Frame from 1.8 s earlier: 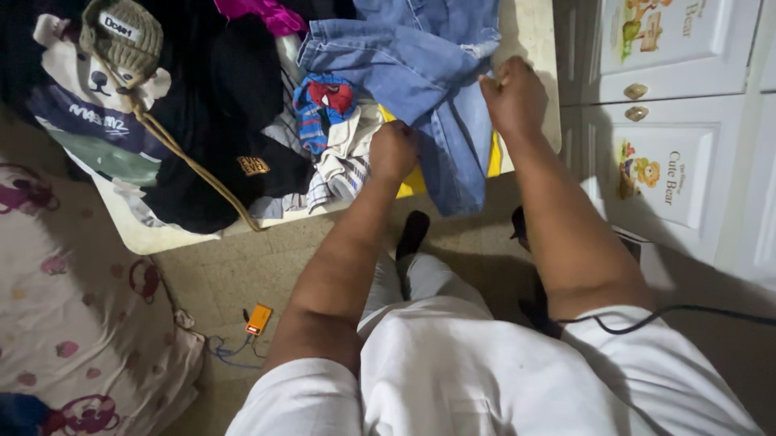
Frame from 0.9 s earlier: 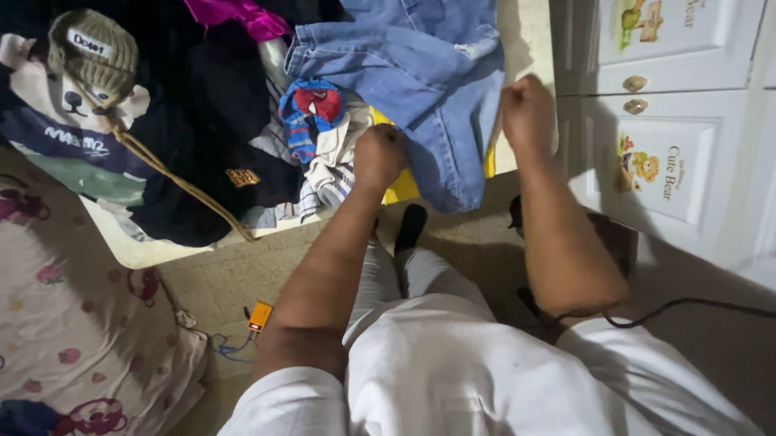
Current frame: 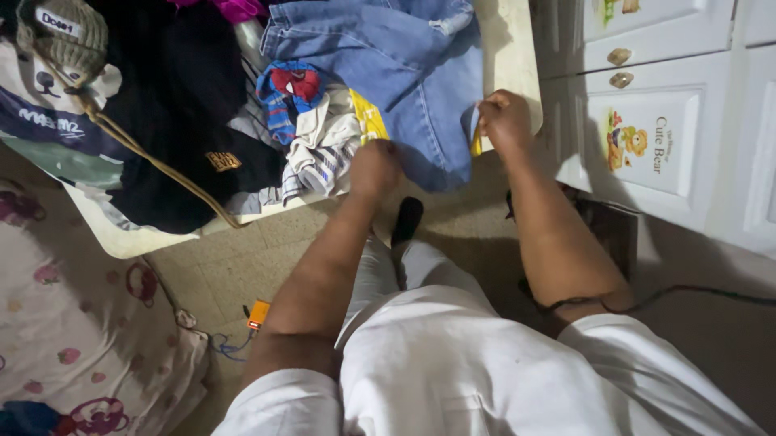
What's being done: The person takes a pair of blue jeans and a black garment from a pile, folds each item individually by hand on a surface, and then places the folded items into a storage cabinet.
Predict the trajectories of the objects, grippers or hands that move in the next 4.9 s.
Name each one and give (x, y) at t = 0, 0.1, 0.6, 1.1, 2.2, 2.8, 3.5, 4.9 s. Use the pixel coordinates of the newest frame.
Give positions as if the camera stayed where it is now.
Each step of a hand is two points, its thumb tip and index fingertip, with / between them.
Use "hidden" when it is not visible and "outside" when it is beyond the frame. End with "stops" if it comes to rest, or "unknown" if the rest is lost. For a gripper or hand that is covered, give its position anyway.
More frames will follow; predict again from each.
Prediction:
blue jeans: (406, 61) (410, 61) (411, 72) (418, 92) (431, 126) (434, 133) (434, 130) (436, 118)
left hand: (396, 149)/(393, 152) (402, 157)/(397, 161) (402, 161)/(399, 170) (406, 172)/(405, 176) (442, 216)/(436, 202) (429, 221)/(432, 211) (430, 207)/(429, 209) (423, 183)/(422, 185)
right hand: (480, 104)/(480, 112) (474, 111)/(480, 120) (482, 114)/(481, 121) (466, 170)/(472, 166) (455, 214)/(470, 188) (478, 207)/(485, 194) (480, 209)/(476, 202) (473, 181)/(478, 180)

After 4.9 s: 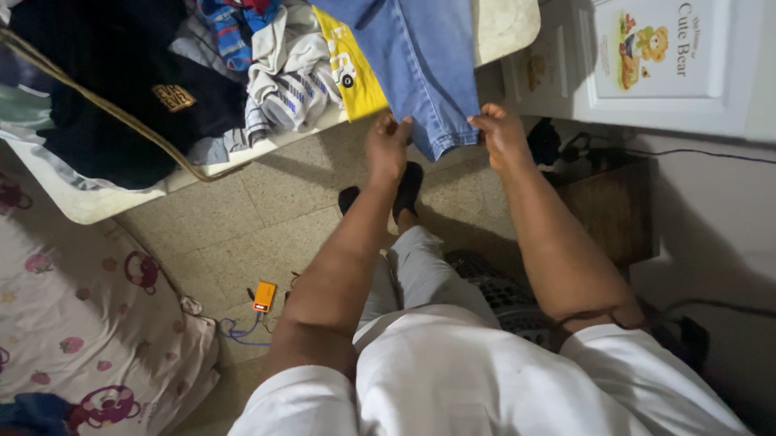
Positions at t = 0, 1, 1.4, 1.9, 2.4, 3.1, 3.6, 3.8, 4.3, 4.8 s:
blue jeans: (418, 42) (410, 36) (404, 33) outside outside outside (393, 4) (393, 7) outside outside
left hand: (409, 119)/(410, 123) (400, 122)/(405, 127) (406, 125)/(407, 128) (398, 108)/(388, 85) (420, 87)/(379, 21) (407, 142)/(397, 125) (409, 116)/(400, 114) (412, 120)/(408, 119) (393, 125)/(378, 129) (427, 59)/outside
right hand: (468, 116)/(474, 116) (471, 140)/(473, 120) (462, 115)/(473, 103) (465, 93)/(487, 65) (423, 60)/(443, 6) (470, 90)/(471, 88) (464, 100)/(468, 105) (467, 94)/(476, 105) (479, 87)/(480, 90) (415, 24)/outside

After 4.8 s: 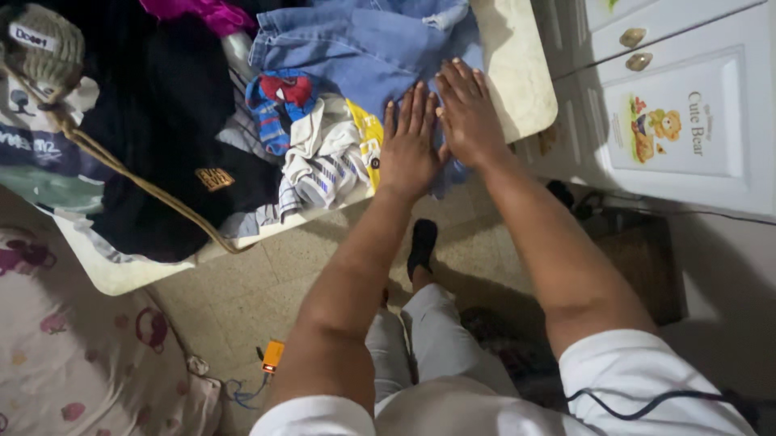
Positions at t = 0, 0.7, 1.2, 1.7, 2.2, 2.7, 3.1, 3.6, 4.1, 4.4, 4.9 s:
blue jeans: (400, 63) (400, 63) (400, 63) (400, 58) (400, 53) (425, 91) (434, 105) (434, 116) stops
left hand: (452, 142)/(429, 92) (458, 148)/(424, 93) (445, 135)/(424, 96) (286, 40)/(247, 29) (300, 52)/(295, 41) (496, 233)/(502, 217) (444, 232)/(438, 228) (448, 193)/(446, 185) (449, 208)/(442, 206) (443, 205)/(436, 194) (440, 193)/(432, 183)
right hand: (439, 111)/(440, 76) (427, 83)/(441, 49) (429, 76)/(455, 25) (444, 95)/(455, 53) (434, 96)/(426, 87) (528, 140)/(491, 130) (496, 199)/(492, 189) (511, 198)/(498, 189) (487, 195)/(483, 193) (481, 187)/(478, 181) (468, 181)/(469, 167)

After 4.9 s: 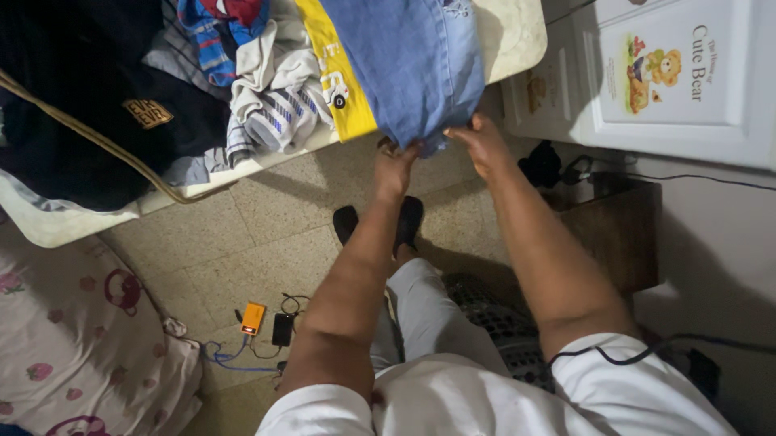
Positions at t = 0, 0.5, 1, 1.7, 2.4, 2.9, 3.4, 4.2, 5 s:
blue jeans: (410, 58) (412, 51) (406, 33) (397, 37) (397, 33) (394, 37) (405, 36) outside outside
left hand: (418, 145)/(411, 134) (437, 173)/(442, 168) (396, 133)/(376, 102) (490, 139)/(497, 79) (460, 112)/(459, 61) (442, 112)/(466, 75) (418, 195)/(446, 121) (425, 118)/(435, 92) (382, 29)/(385, 53)
right hand: (449, 132)/(450, 117) (476, 144)/(472, 128) (478, 147)/(477, 119) (473, 159)/(473, 142) (477, 154)/(471, 149) (496, 155)/(483, 145) (504, 150)/(485, 142) (462, 79)/(483, 11) (449, 20)/(458, 33)

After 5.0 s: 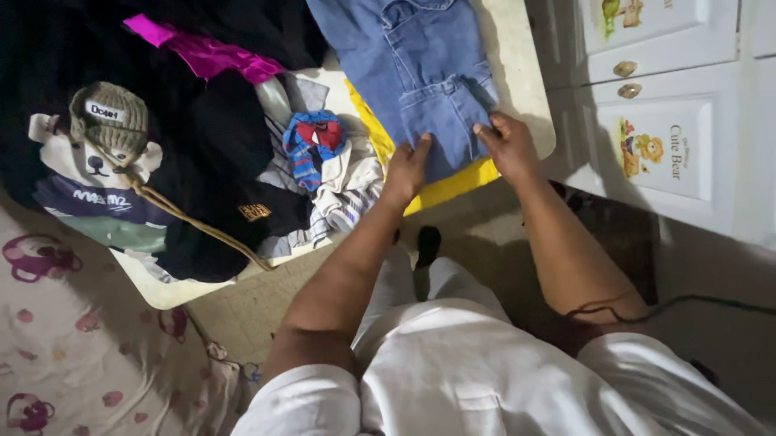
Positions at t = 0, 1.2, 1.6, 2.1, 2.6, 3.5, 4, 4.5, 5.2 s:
blue jeans: (418, 75) (412, 69) (412, 69) (403, 52) (408, 56) (405, 49) (405, 49) (404, 38) (398, 31)
left hand: (426, 135)/(425, 144) (449, 188)/(438, 129) (438, 188)/(437, 132) (408, 122)/(413, 91) (415, 119)/(415, 102) (451, 153)/(434, 104) (435, 193)/(441, 143) (430, 143)/(439, 120) (415, 135)/(399, 90)
right hand: (478, 127)/(485, 134) (446, 139)/(447, 99) (446, 136)/(456, 86) (446, 138)/(457, 86) (446, 124)/(439, 89) (447, 128)/(451, 81) (450, 138)/(453, 85) (489, 156)/(481, 82) (469, 98)/(452, 83)

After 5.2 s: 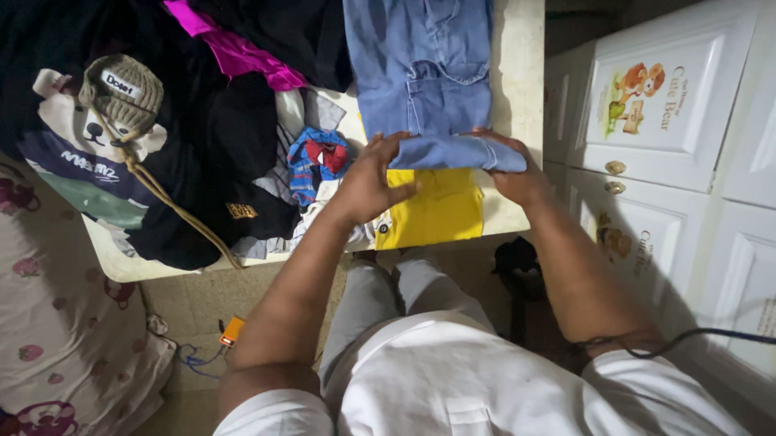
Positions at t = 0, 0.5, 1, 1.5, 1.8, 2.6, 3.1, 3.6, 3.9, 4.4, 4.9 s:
left hand: (418, 184)/(414, 139) (406, 139)/(399, 144) (400, 133)/(387, 135) (426, 138)/(416, 92) (425, 152)/(416, 105) (408, 171)/(423, 129) (410, 145)/(422, 112) (409, 139)/(416, 96) (400, 146)/(391, 119) (380, 78)/(368, 78) (388, 58)/(380, 58)
right hand: (474, 160)/(463, 143) (464, 127)/(464, 124) (461, 121)/(472, 120) (432, 124)/(440, 83) (427, 139)/(438, 91) (470, 146)/(491, 91) (466, 158)/(492, 84) (471, 130)/(471, 101) (486, 128)/(488, 111) (465, 78)/(465, 73) (469, 79)/(471, 73)

